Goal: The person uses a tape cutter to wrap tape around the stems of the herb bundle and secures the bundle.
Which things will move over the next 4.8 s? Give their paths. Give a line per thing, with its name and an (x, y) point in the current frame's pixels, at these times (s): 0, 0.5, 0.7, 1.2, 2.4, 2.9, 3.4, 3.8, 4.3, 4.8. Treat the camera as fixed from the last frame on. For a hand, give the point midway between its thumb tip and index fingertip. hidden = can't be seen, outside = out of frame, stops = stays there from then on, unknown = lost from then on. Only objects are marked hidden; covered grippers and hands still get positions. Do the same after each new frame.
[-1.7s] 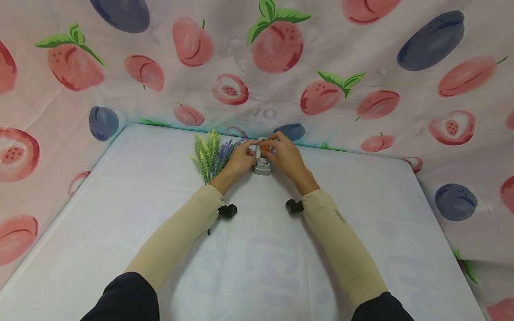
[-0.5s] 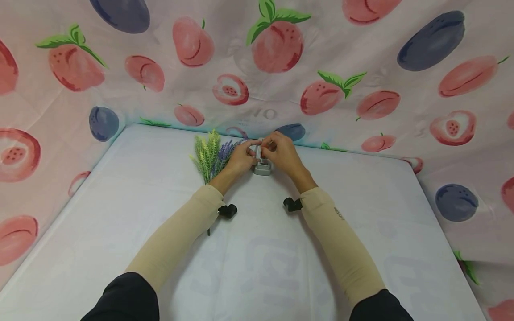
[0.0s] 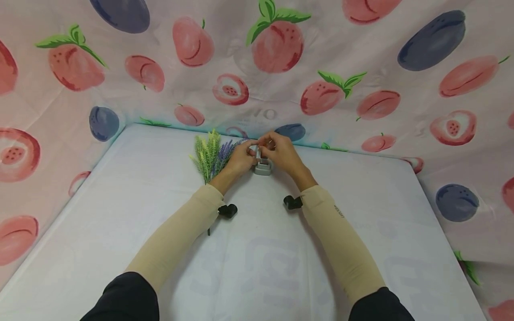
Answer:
right hand: (261, 146) (261, 145) (261, 146) (263, 148) (268, 147) (272, 148) (270, 150) (270, 154) stops

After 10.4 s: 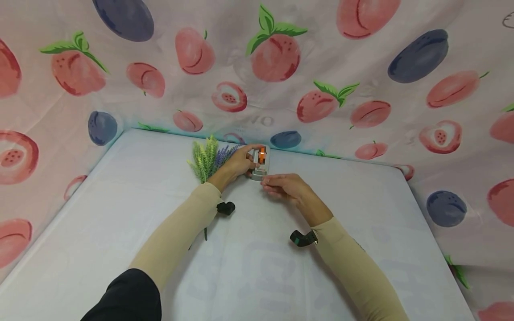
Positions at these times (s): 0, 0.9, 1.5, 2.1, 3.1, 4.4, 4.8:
right hand: (266, 179) (263, 184) stops

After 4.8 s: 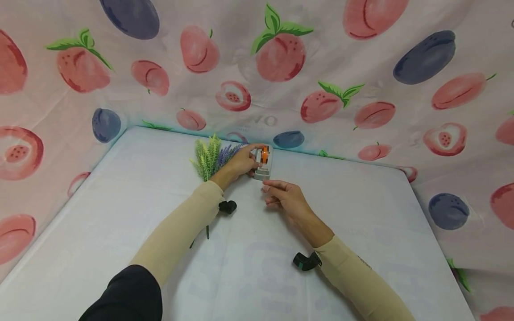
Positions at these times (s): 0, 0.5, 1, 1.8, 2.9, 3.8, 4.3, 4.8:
strip of clear tape: (264, 176) (263, 178) (262, 182) (259, 188) (260, 193) stops
left hand: (266, 156) (266, 155) (266, 155) (266, 155) (265, 155) (252, 158) (227, 168) (211, 185)
right hand: (266, 185) (264, 188) (262, 194) (257, 204) (259, 215) (259, 219) stops

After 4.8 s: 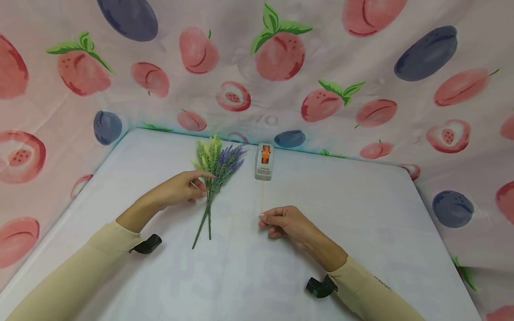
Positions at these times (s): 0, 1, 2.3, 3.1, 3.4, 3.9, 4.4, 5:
green and purple artificial herb bundle: (214, 181) (215, 180) (216, 180) (218, 181) (221, 182) (223, 187) stops
left hand: (212, 185) (220, 200) (207, 192) (212, 194) (216, 194) (216, 199) (219, 212) (220, 213)

